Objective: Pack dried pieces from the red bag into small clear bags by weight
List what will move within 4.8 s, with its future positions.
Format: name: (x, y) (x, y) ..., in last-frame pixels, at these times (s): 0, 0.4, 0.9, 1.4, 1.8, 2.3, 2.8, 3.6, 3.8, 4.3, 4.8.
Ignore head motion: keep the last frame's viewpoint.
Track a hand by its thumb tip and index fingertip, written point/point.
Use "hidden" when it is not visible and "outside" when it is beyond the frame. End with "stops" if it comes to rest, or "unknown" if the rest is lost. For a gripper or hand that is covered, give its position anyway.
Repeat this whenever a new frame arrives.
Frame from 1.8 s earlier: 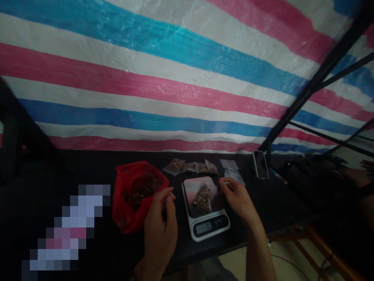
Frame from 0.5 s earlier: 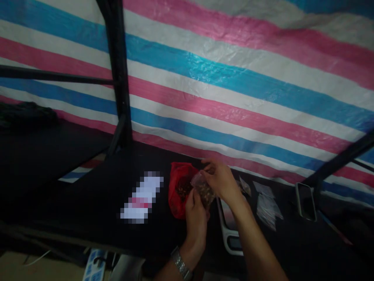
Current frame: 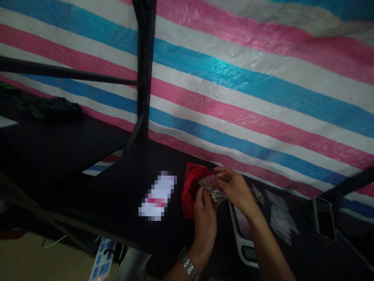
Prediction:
small clear bag of dried pieces: (213, 190) (243, 198) (258, 222) (258, 222) (258, 222) (247, 210) (188, 189) (187, 186) (190, 186) (199, 188) (195, 185)
small clear plastic scoop: hidden hidden hidden hidden hidden hidden (212, 187) (203, 188) (210, 185) (215, 185) (216, 178)
left hand: (207, 187)/(209, 185) (230, 202)/(238, 188) (231, 203)/(234, 196) (232, 205)/(234, 200) (233, 206)/(235, 202) (252, 209)/(234, 191) (193, 185)/(188, 179) (194, 187)/(192, 181) (196, 186)/(194, 180) (200, 188)/(202, 181) (202, 182)/(197, 175)
right hand: (213, 178)/(211, 170) (256, 198)/(255, 191) (276, 210)/(271, 208) (278, 208)/(270, 208) (268, 207)/(264, 205) (250, 206)/(243, 197) (211, 193)/(207, 185) (207, 194)/(192, 184) (207, 193)/(201, 177) (210, 189)/(202, 173) (211, 182)/(205, 166)

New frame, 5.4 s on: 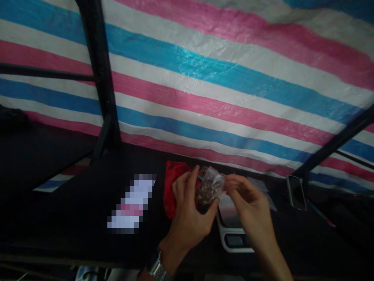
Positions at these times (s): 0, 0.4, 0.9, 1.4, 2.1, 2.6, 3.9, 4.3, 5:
small clear bag of dried pieces: (209, 187) (230, 208) (230, 208) (230, 208) (231, 204) (191, 187) (186, 190) (190, 187) (234, 208)
left hand: (209, 195)/(197, 167) (200, 194)/(200, 176) (207, 199)/(214, 189) (204, 198)/(212, 194) (207, 205)/(216, 200) (186, 180)/(188, 184) (183, 184)/(185, 186) (187, 187)/(185, 180) (218, 199)/(218, 187)
right hand: (223, 184)/(222, 180) (243, 191)/(241, 192) (263, 198)/(258, 196) (251, 198)/(244, 197) (239, 194)/(235, 195) (192, 171)/(190, 165) (186, 179)/(184, 174) (194, 178)/(193, 172) (241, 191)/(239, 192)

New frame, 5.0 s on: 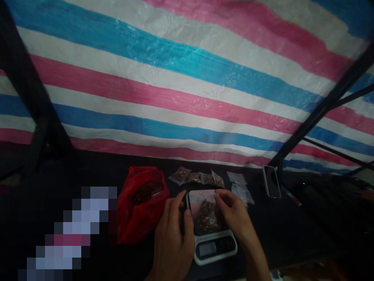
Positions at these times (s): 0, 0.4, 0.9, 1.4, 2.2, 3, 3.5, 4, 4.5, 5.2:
small clear bag of dried pieces: (206, 214) (208, 215) (208, 215) (208, 211) (187, 207) (194, 208) (192, 207) stops
left hand: (184, 208)/(186, 193) (173, 210)/(177, 201) (170, 210)/(175, 202) (175, 208)/(177, 202) (187, 199)/(188, 202) (191, 198)/(190, 199) (187, 198)/(188, 198) (191, 200)/(191, 203) (191, 198)/(192, 201) (186, 199)/(187, 206)
right hand: (214, 192)/(214, 192) (228, 186)/(224, 185) (220, 191)/(217, 192) (212, 191)/(212, 187) (196, 194)/(197, 184) (191, 198)/(196, 183) (189, 198)/(192, 182) (191, 198)/(196, 182) (196, 196)/(198, 179) (189, 204)/(193, 187)

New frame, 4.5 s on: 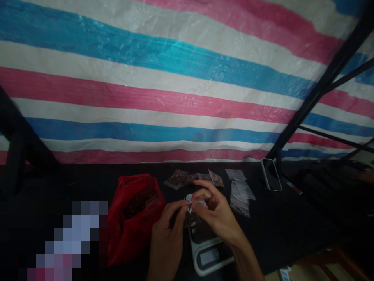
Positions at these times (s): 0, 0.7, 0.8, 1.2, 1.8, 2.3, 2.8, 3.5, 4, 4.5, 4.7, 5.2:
small clear bag of dried pieces: (192, 212) (189, 212) (187, 212) (182, 183) (182, 183) (182, 183) (182, 183) hidden hidden hidden hidden hidden
small clear zip bag: hidden hidden hidden hidden (242, 193) (192, 220) (162, 228) (162, 250) (122, 234) (139, 229) (130, 229) (124, 233)
small clear plastic scoop: hidden hidden hidden hidden hidden hidden hidden hidden hidden (151, 224) (162, 205) (166, 207)
left hand: (187, 205)/(188, 207) (180, 208)/(182, 215) (177, 205)/(179, 207) (165, 206)/(161, 193) (167, 215)/(166, 206) (185, 228)/(190, 212) (156, 227)/(154, 218) (145, 251)/(148, 238) (118, 221)/(121, 226) (132, 228)/(131, 226) (127, 228)/(124, 228) (126, 223)/(120, 231)
right hand: (190, 203)/(193, 183) (183, 212)/(187, 193) (182, 203)/(185, 185) (201, 171)/(201, 164) (250, 187)/(247, 182) (194, 220)/(184, 200) (166, 193)/(163, 188) (157, 199)/(155, 194) (147, 248)/(132, 242) (153, 223)/(154, 218) (160, 204)/(161, 204) (163, 212)/(161, 200)

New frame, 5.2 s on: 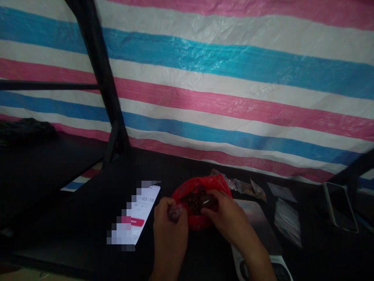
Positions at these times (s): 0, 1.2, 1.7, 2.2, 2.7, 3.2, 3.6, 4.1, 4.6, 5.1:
small clear zip bag: (175, 212) (170, 207) (168, 207) (185, 213) (203, 199) (198, 202) (198, 202) (199, 202) (194, 204) (194, 203)
small clear plastic scoop: (208, 202) (200, 204) (196, 201) (201, 197) (213, 191) (213, 195) (216, 197) (214, 200) (217, 201) (210, 202)
left hand: (182, 205)/(177, 209) (183, 202)/(175, 206) (177, 192)/(163, 193) (190, 213)/(182, 204) (197, 203)/(203, 188) (205, 203)/(194, 189) (207, 202)/(201, 192) (204, 204)/(208, 189) (202, 206)/(200, 188) (202, 208)/(203, 193)
right hand: (205, 206)/(203, 194) (198, 208)/(190, 199) (198, 202)/(191, 194) (204, 201)/(198, 192) (214, 194)/(210, 184) (212, 200)/(209, 189) (216, 203)/(213, 190) (212, 208)/(212, 194) (211, 207)/(211, 195) (209, 207)/(204, 194)

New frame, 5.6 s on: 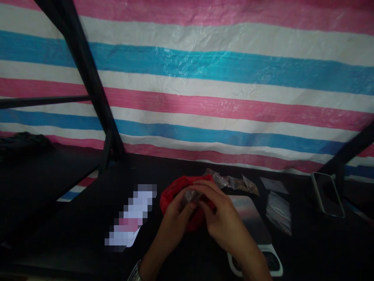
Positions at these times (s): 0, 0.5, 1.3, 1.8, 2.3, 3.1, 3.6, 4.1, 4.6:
small clear zip bag: (189, 200) (194, 203) (189, 198) (192, 207) (163, 204) (160, 209) (175, 200) (180, 196) (168, 198)
small clear plastic scoop: (199, 197) (205, 194) (215, 188) (214, 202) (194, 196) hidden hidden hidden hidden
left hand: (197, 198)/(200, 189) (204, 212)/(206, 193) (191, 196)/(195, 186) (189, 195)/(202, 193) (155, 187)/(169, 184) (160, 185)/(172, 187) (181, 205)/(182, 188) (184, 201)/(185, 184) (162, 187)/(164, 170)
right hand: (201, 203)/(184, 189) (207, 197)/(196, 189) (214, 189)/(207, 183) (202, 197)/(198, 205) (189, 199)/(188, 192) (180, 198)/(178, 200) (185, 188)/(188, 188) (187, 198)/(187, 190) (192, 192)/(187, 186)

